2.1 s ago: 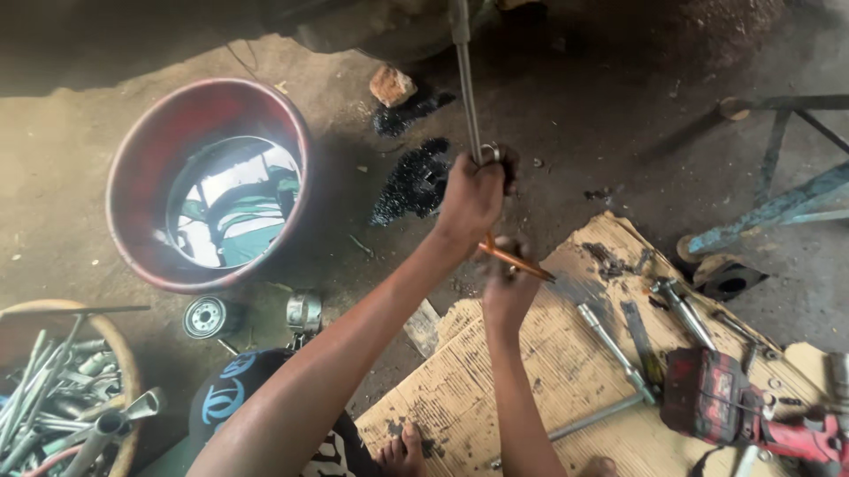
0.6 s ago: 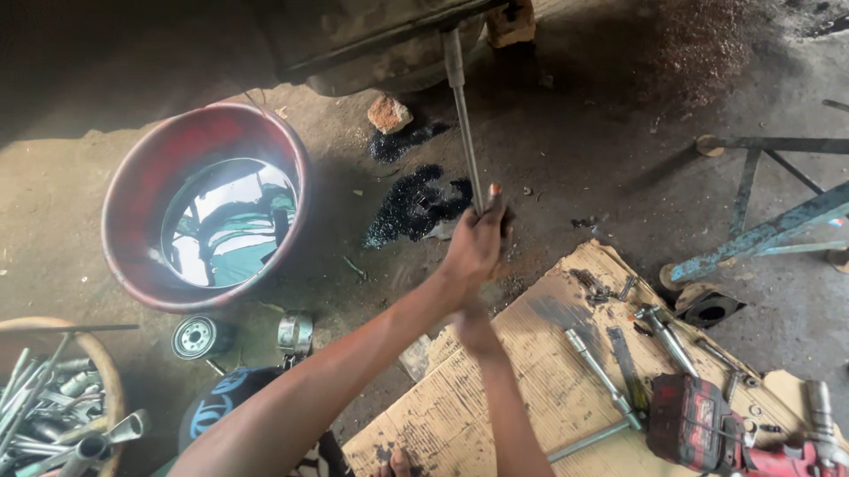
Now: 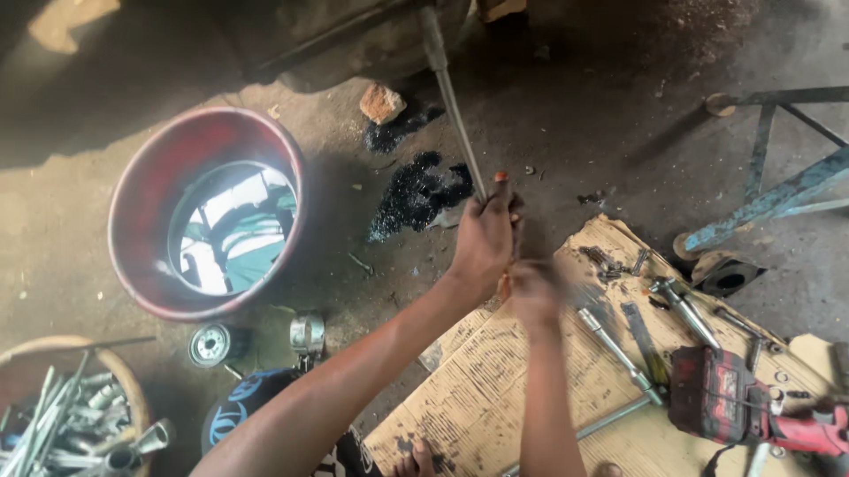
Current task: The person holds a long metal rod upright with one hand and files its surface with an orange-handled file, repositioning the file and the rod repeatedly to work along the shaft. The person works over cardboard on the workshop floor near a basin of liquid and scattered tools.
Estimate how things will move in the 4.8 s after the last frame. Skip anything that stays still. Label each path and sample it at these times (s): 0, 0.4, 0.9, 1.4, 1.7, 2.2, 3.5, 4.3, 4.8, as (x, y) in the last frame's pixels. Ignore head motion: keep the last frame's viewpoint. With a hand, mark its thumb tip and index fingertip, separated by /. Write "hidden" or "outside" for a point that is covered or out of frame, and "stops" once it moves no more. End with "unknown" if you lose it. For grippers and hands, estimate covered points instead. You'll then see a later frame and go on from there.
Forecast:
long T-handle socket wrench with orange handle: (468, 156) (460, 151) (463, 154) (465, 158) (462, 151) (465, 147) (479, 135) (506, 159) (506, 139)
left hand: (499, 181)/(511, 197) (488, 166)/(495, 189) (491, 165)/(501, 193) (494, 159)/(506, 194) (490, 162)/(502, 192) (489, 149)/(501, 178) (439, 77)/(460, 65) (518, 98)/(521, 62) (541, 172)/(536, 178)
right hand: (506, 277)/(503, 272) (475, 287)/(468, 289) (485, 276)/(494, 246) (503, 269)/(487, 272) (483, 275)/(462, 289) (496, 272)/(475, 284) (517, 231)/(500, 244) (510, 249)/(516, 218) (512, 238)/(512, 224)

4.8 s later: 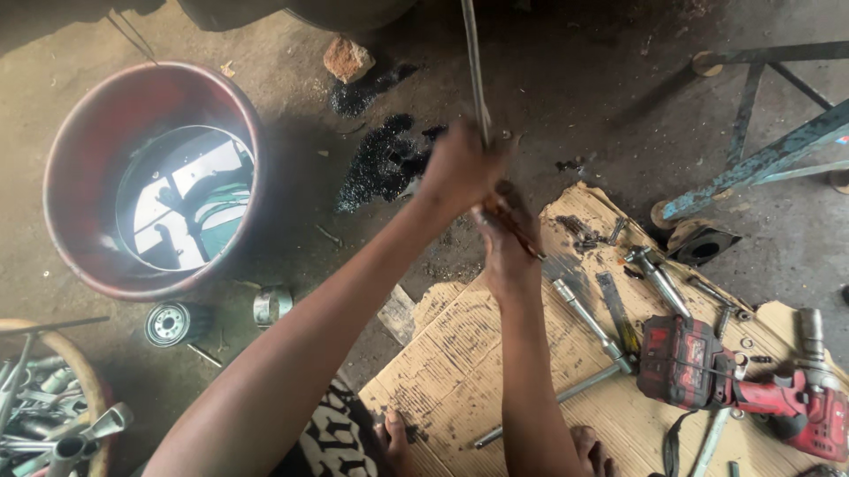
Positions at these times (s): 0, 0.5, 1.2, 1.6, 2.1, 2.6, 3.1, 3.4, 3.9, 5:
long T-handle socket wrench with orange handle: (479, 99) (484, 96) (468, 102) (475, 107) (470, 97) (479, 91) (485, 74) (494, 77) (487, 68) (479, 77)
left hand: (516, 136)/(511, 143) (521, 161)/(509, 184) (500, 160)/(524, 165) (500, 149)/(511, 148) (495, 147)/(500, 139) (501, 138)/(501, 143) (509, 129)/(525, 134) (522, 106)/(534, 114) (516, 104)/(540, 112) (511, 105)/(533, 111)
right hand: (485, 208)/(486, 193) (536, 227)/(510, 224) (508, 235)/(483, 215) (482, 228)/(474, 202) (464, 256)/(454, 248) (472, 251)/(460, 254) (526, 231)/(506, 226) (508, 228)/(497, 215) (494, 213)/(480, 213) (498, 212)/(478, 234)

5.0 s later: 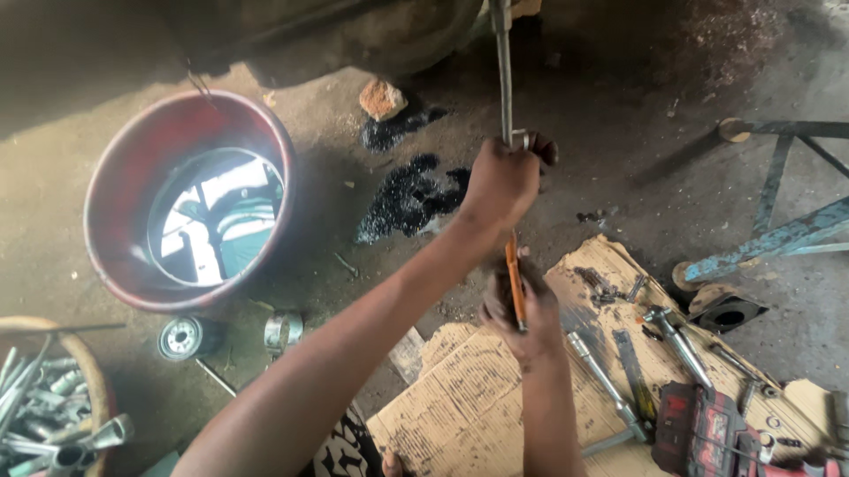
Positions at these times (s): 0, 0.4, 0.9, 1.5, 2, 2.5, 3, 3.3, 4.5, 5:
long T-handle socket wrench with orange handle: (507, 130) (507, 128) (515, 126) (517, 131) (530, 145) (539, 127) (469, 159) (340, 171) (318, 158) (304, 162)
left hand: (536, 158)/(557, 166) (540, 159)/(562, 166) (537, 147)/(558, 151) (507, 46)/(518, 42) (527, 53)/(518, 30) (526, 260)/(513, 211) (428, 131)/(444, 137) (293, 82)/(307, 70) (382, 222)/(392, 210) (353, 202)/(370, 198)
right hand: (515, 260)/(494, 279) (522, 273)/(503, 258) (538, 262)/(533, 256) (548, 229)/(532, 227) (497, 250)/(550, 241) (486, 249)/(485, 242) (472, 264)/(474, 255) (392, 257)/(390, 231) (368, 261)/(377, 232) (347, 265)/(336, 252)

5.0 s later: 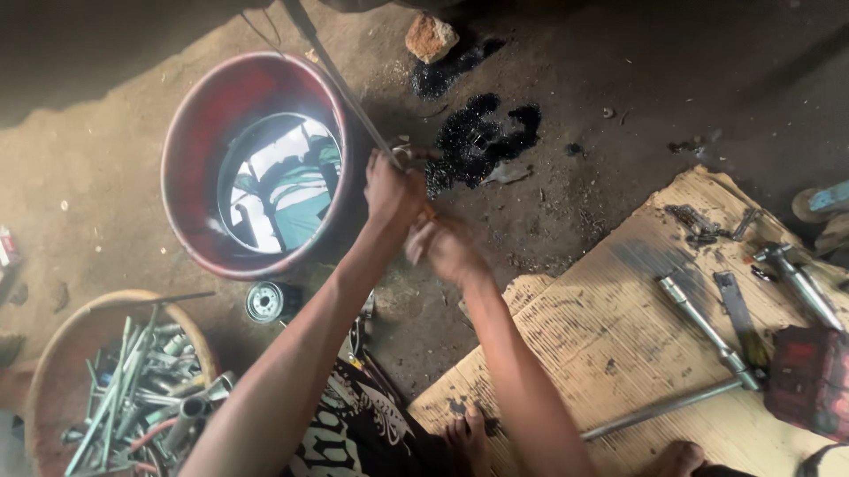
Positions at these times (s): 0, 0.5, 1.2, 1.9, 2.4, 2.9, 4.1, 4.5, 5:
long T-handle socket wrench with orange handle: (361, 117) (367, 114) (367, 122) (387, 157) (365, 230) hidden (349, 115) stops
left hand: (413, 155)/(430, 149) (408, 152)/(436, 148) (405, 138)/(431, 143) (391, 151)/(403, 140) (355, 197)/(344, 202) (365, 230)/(357, 236) (389, 129)/(401, 125) (371, 117)/(395, 109) (377, 115)/(399, 108)
right hand: (415, 222)/(402, 209) (417, 248)/(403, 217) (437, 220)/(425, 223) (419, 238)/(421, 201) (394, 223)/(385, 214) (398, 250)/(389, 247) (431, 213)/(418, 192) (422, 220)/(406, 207) (395, 213)/(396, 182)

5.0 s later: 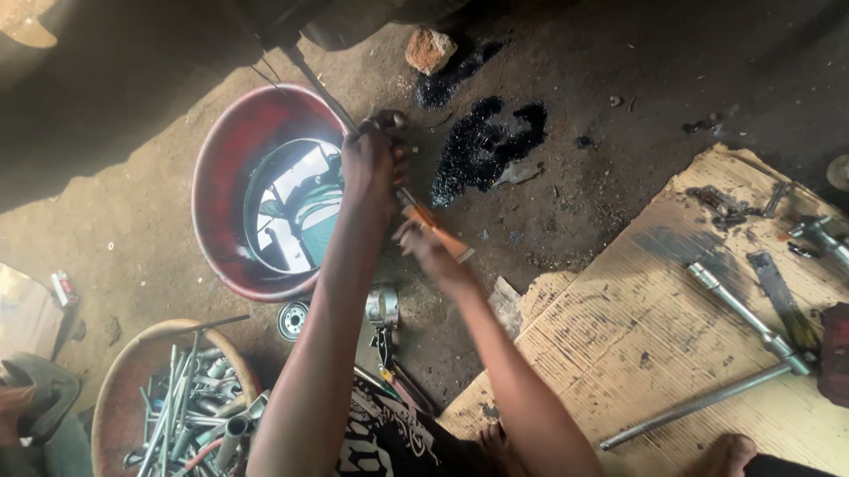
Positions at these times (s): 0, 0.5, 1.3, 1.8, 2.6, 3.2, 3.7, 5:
long T-handle socket wrench with orange handle: (353, 130) (364, 128) (369, 130) (404, 166) (415, 182) (407, 184) (402, 124) (401, 125)
left hand: (383, 132)/(403, 123) (386, 120)/(410, 110) (413, 96)/(415, 91) (467, 157)/(452, 185) (439, 155)/(431, 183) (405, 145)/(384, 140) (332, 64)/(322, 31) (440, 175)/(459, 163)
right hand: (410, 224)/(408, 194) (429, 208)/(412, 199) (441, 177)/(425, 207) (450, 157)/(432, 164) (434, 160)/(412, 158) (420, 196)/(401, 194) (453, 212)/(450, 180) (496, 229)/(465, 234)

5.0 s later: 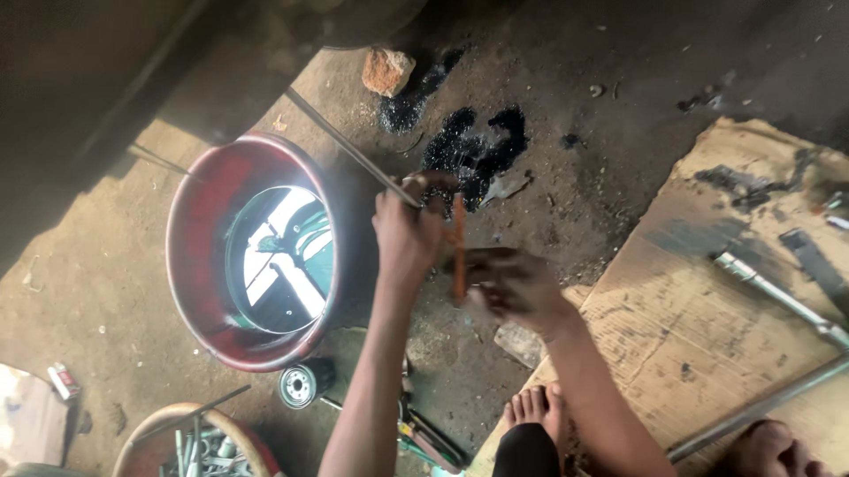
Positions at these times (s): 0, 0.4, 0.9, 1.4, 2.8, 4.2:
long T-handle socket wrench with orange handle: (367, 163) (370, 158) (383, 164) (334, 160) (343, 149) (350, 152)
left hand: (422, 206)/(440, 189) (436, 186)/(458, 187) (436, 190)/(456, 187) (401, 186)/(421, 188) (394, 146)/(419, 139) (403, 143)/(420, 123)
right hand: (493, 257)/(460, 268) (491, 240)/(469, 249) (532, 273)/(503, 263) (517, 229)/(499, 228) (454, 286)/(443, 288) (453, 255)/(443, 244)

